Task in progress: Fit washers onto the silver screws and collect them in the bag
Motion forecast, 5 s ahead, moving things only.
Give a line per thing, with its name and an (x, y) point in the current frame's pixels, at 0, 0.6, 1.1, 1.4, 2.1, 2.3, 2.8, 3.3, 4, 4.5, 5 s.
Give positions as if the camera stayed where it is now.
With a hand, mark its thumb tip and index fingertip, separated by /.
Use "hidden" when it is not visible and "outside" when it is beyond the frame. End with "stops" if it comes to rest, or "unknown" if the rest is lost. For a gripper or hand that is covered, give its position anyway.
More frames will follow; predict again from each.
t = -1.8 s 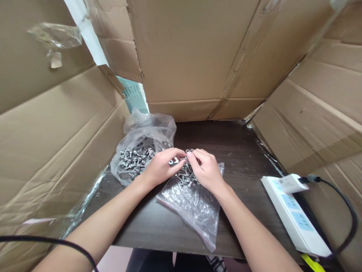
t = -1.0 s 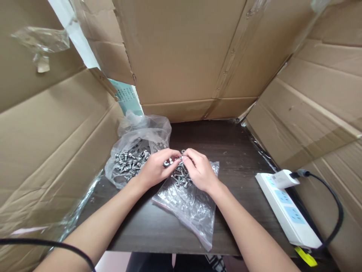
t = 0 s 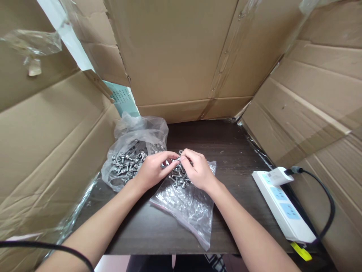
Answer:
right hand: (181, 156)/(185, 166) (182, 154)/(185, 164) (181, 157)/(186, 166) (182, 156)/(185, 166) (182, 157)/(185, 164) (183, 159)/(181, 155) (178, 158)/(178, 149) (178, 158)/(176, 155) (182, 154)/(184, 165) (182, 154)/(184, 165) (183, 156)/(180, 146)

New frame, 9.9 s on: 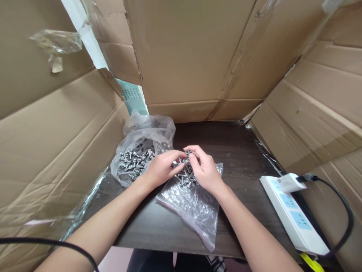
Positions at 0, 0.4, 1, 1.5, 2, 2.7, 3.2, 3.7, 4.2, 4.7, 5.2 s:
right hand: (190, 154)/(184, 151) (189, 160)/(183, 151) (189, 157)/(183, 152) (189, 157)/(183, 152) (190, 158)/(184, 150) (189, 158)/(186, 145) (189, 161)/(187, 143) (189, 157)/(185, 148) (189, 157)/(184, 148) (189, 156)/(183, 151) (188, 158)/(182, 152)

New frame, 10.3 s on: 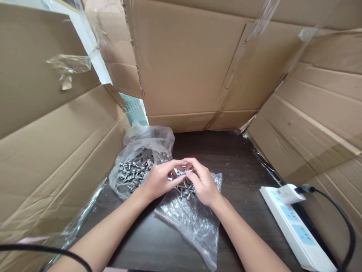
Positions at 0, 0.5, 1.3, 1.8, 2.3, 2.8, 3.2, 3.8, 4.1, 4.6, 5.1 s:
silver screw with washers: (186, 171) (187, 170) (185, 169) (185, 170) (186, 170) (185, 170) (186, 169) (184, 169) (185, 169) (147, 152) hidden
left hand: (184, 174)/(186, 165) (183, 176)/(188, 164) (182, 174)/(187, 162) (183, 173)/(187, 160) (183, 173)/(186, 160) (182, 172)/(186, 160) (181, 173)/(186, 159) (179, 174)/(187, 159) (179, 174)/(187, 159) (147, 153)/(147, 151) (171, 165)/(173, 163)
right hand: (187, 169)/(181, 164) (189, 166)/(181, 164) (185, 171)/(180, 164) (188, 169)/(182, 164) (187, 168)/(182, 162) (187, 167)/(182, 162) (187, 167)/(183, 162) (186, 168)/(181, 163) (188, 165)/(182, 161) (194, 161)/(193, 155) (188, 178)/(183, 174)

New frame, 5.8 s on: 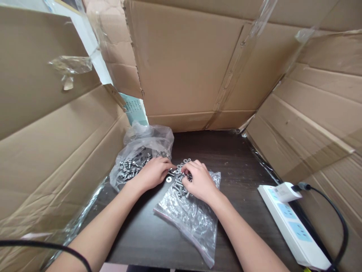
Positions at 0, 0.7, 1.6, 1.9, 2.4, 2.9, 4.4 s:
silver screw: (184, 175) (188, 168) (181, 165) (181, 165) (181, 164) (179, 166) (178, 159)
small metal washer: (171, 170) (173, 164) (179, 165) (180, 165) (180, 164) (178, 166) (178, 159)
left hand: (167, 169)/(177, 169) (173, 165)/(174, 166) (181, 168)/(181, 162) (180, 167)/(182, 163) (180, 166)/(182, 161) (178, 165)/(179, 164) (180, 158)/(179, 159)
right hand: (187, 177)/(182, 175) (187, 169)/(189, 170) (183, 167)/(182, 170) (183, 168)/(182, 170) (183, 167)/(183, 168) (182, 170)/(177, 168) (185, 172)/(180, 173)

